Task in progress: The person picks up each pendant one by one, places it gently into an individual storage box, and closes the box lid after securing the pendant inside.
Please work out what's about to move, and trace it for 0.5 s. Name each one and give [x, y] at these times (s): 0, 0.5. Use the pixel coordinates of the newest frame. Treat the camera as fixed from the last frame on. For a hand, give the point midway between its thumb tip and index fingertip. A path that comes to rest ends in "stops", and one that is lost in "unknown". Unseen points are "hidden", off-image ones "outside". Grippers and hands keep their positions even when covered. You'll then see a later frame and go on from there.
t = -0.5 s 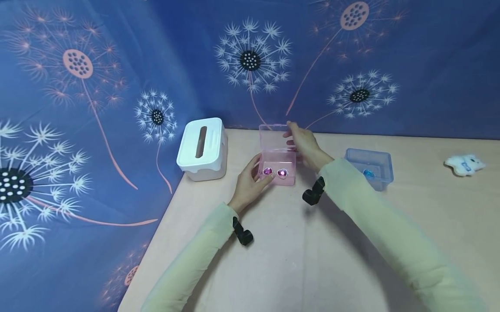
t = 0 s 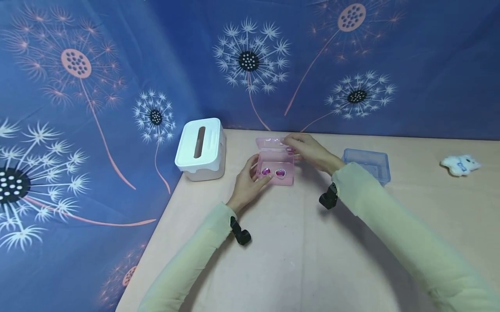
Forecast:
right hand: [287, 140] [286, 159]

